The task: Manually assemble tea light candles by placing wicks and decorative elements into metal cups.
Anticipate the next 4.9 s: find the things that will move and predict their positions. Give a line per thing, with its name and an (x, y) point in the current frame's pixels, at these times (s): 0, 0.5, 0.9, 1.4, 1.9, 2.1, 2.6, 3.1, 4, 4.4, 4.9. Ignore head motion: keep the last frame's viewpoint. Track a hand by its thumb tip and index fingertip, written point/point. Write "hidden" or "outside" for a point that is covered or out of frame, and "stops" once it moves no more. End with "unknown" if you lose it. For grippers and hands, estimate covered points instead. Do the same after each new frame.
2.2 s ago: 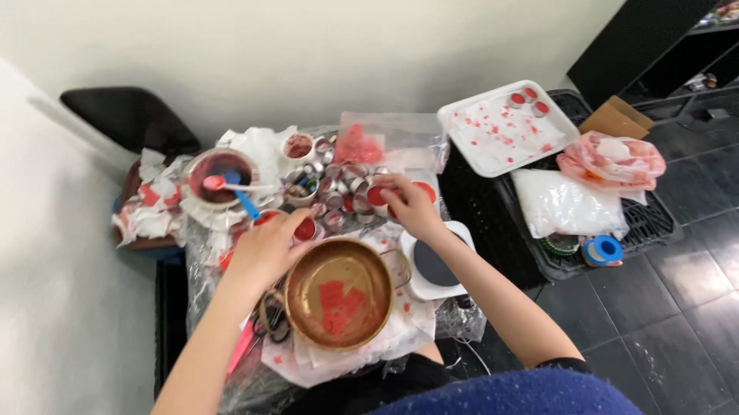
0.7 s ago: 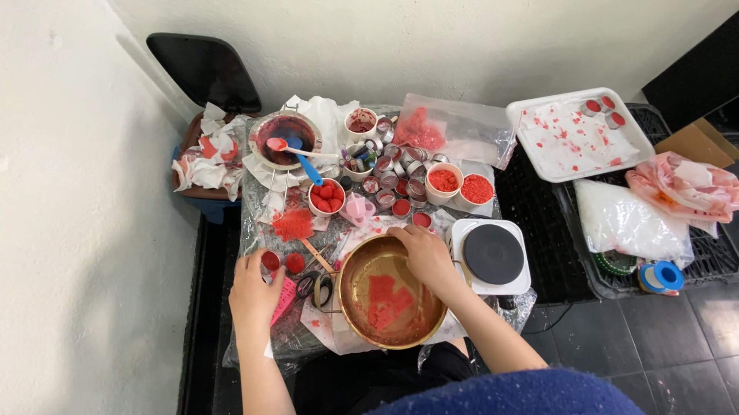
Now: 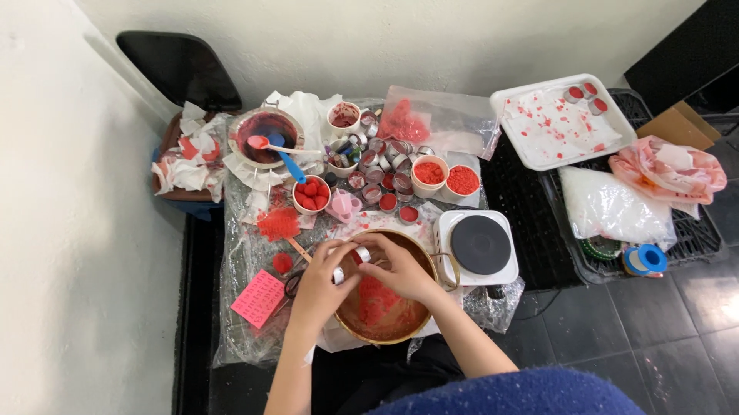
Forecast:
metal tea light cup with red wax: (361, 255) (352, 257) (354, 260) (352, 259) (357, 258) (357, 260) (355, 262) (352, 264) (336, 254) (330, 257) (318, 254)
metal tea light cup with red wax: (337, 276) (297, 294) (266, 308) (229, 325) stops
thin purple stick tool: hidden hidden hidden hidden hidden (296, 266) (296, 266) (296, 266) (296, 266) (316, 274) (341, 283)
left hand: (361, 277)/(353, 245) (259, 293)/(246, 278) (250, 279)/(237, 259) (286, 269)/(285, 267) (277, 248)/(276, 242) (284, 250)/(283, 238) (281, 259)/(289, 253) (288, 262)/(285, 261) (336, 263)/(339, 247) (330, 267)/(328, 248) (325, 265)/(327, 245)
right hand: (362, 268)/(357, 239) (350, 274)/(350, 242) (348, 276)/(349, 248) (351, 275)/(349, 247) (354, 271)/(354, 249) (353, 273)/(351, 252) (353, 276)/(351, 254) (351, 279)/(349, 257) (356, 276)/(364, 247) (340, 303)/(337, 287) (346, 296)/(336, 283)

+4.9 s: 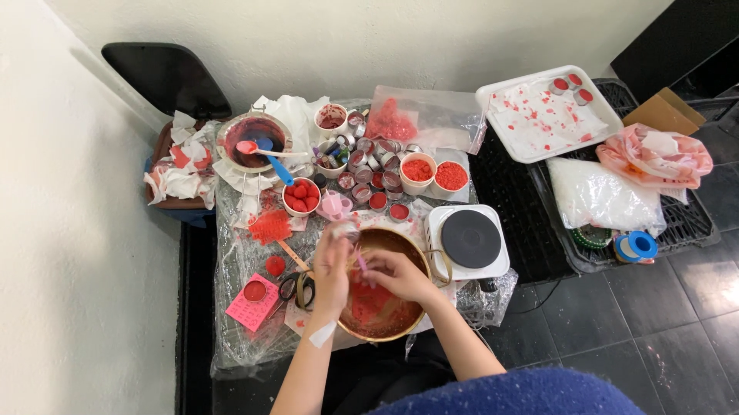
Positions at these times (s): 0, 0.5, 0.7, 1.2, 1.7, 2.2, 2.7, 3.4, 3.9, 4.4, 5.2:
metal tea light cup with red wax: (344, 231) (257, 257) (239, 265) (266, 306) (272, 306) (278, 306) (327, 251) (342, 245) (353, 241) (353, 240) (355, 246)
thin purple stick tool: (361, 263) (357, 243) (317, 238) (314, 235) (311, 232) hidden hidden (321, 231) stops
left hand: (349, 242)/(354, 223) (262, 263)/(262, 243) (244, 267)/(240, 252) (276, 307)/(268, 296) (314, 303)/(299, 300) (291, 302)/(287, 303) (334, 249)/(327, 244) (353, 247)/(347, 231) (357, 245)/(358, 231) (359, 246)/(360, 235) (354, 255)/(358, 238)
right hand: (365, 276)/(357, 263) (361, 252)/(360, 238) (333, 236)/(323, 232) (313, 251)/(318, 246) (326, 238)/(331, 234) (315, 252)/(321, 247) (338, 236)/(320, 205) (389, 238)/(382, 233) (376, 249)/(373, 245) (376, 254)/(372, 246) (369, 261)/(365, 254)

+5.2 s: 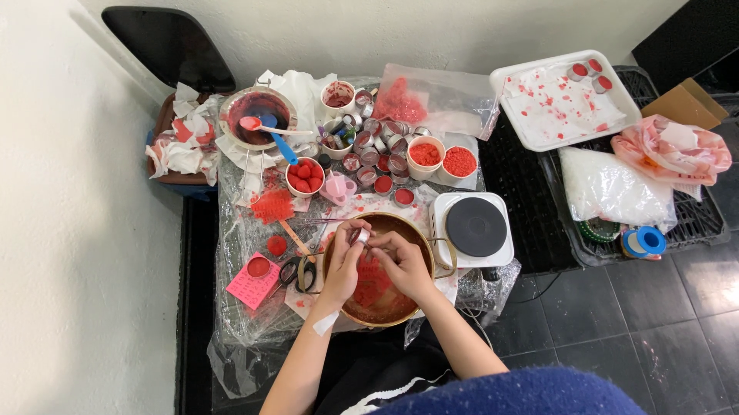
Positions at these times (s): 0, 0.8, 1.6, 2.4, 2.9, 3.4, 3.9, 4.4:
left hand: (359, 244)/(364, 226) (362, 245)/(359, 229) (366, 249)/(354, 232) (363, 251)/(350, 228) (354, 236)/(359, 220) (344, 236)/(353, 215) (357, 238)/(354, 211) (364, 242)/(365, 218)
right hand: (375, 251)/(371, 243) (375, 248)/(370, 241) (376, 253)/(372, 246) (387, 243)/(378, 231) (382, 243)/(392, 251) (384, 240)/(384, 229) (380, 243)/(377, 232) (383, 241)/(380, 233)

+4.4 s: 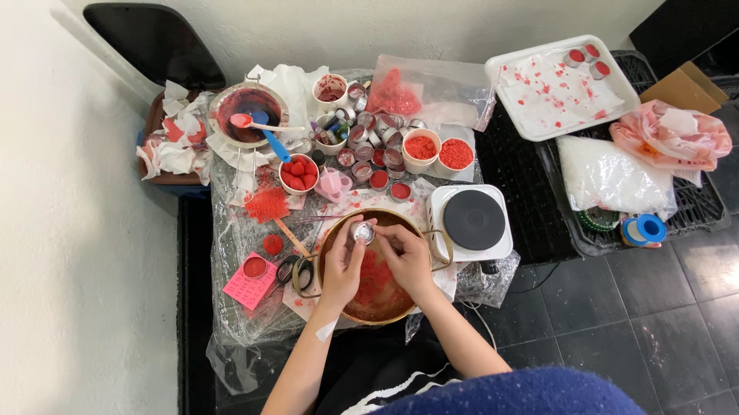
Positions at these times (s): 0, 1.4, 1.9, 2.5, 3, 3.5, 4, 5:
left hand: (361, 240)/(361, 215) (355, 233)/(354, 214) (370, 242)/(371, 229) (342, 234)/(351, 215) (338, 233)/(348, 213) (354, 239)/(358, 216) (362, 241)/(360, 216) (363, 241)/(360, 216)
right hand: (380, 238)/(377, 230) (377, 242)/(374, 231) (379, 239)/(375, 227) (375, 248)/(386, 256) (383, 239)/(373, 215) (382, 237)/(379, 232) stops

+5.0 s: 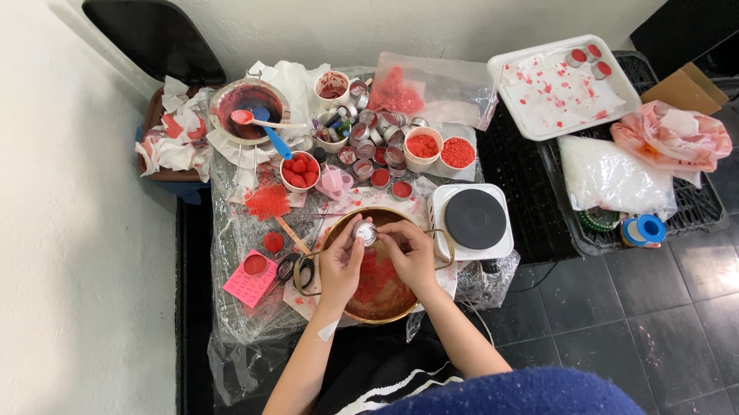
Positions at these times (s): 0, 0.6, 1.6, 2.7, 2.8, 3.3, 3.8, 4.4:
small thin metal pin: hidden hidden (372, 240) (382, 229) (383, 228) (385, 227) hidden hidden
left hand: (363, 240)/(360, 215) (364, 240)/(361, 215) (356, 235)/(360, 217) (361, 239)/(362, 217) (359, 238)/(360, 216) (359, 238)/(364, 218) (348, 232)/(359, 215) (353, 236)/(360, 216)

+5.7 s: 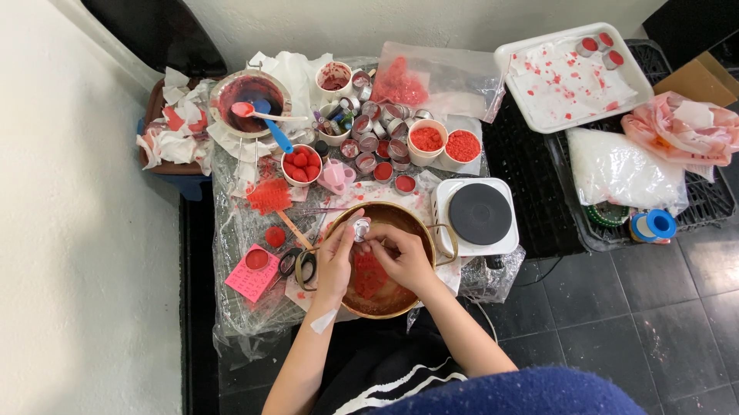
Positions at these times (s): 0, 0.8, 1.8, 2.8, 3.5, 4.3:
metal tea light cup with red wax: (360, 229) (360, 226) (359, 228) (353, 237) (356, 242) (360, 250)
left hand: (350, 228)/(362, 212) (354, 229)/(364, 212) (343, 230)/(358, 211) (332, 225)/(357, 227) (343, 228)/(364, 235) (354, 234)/(360, 254)

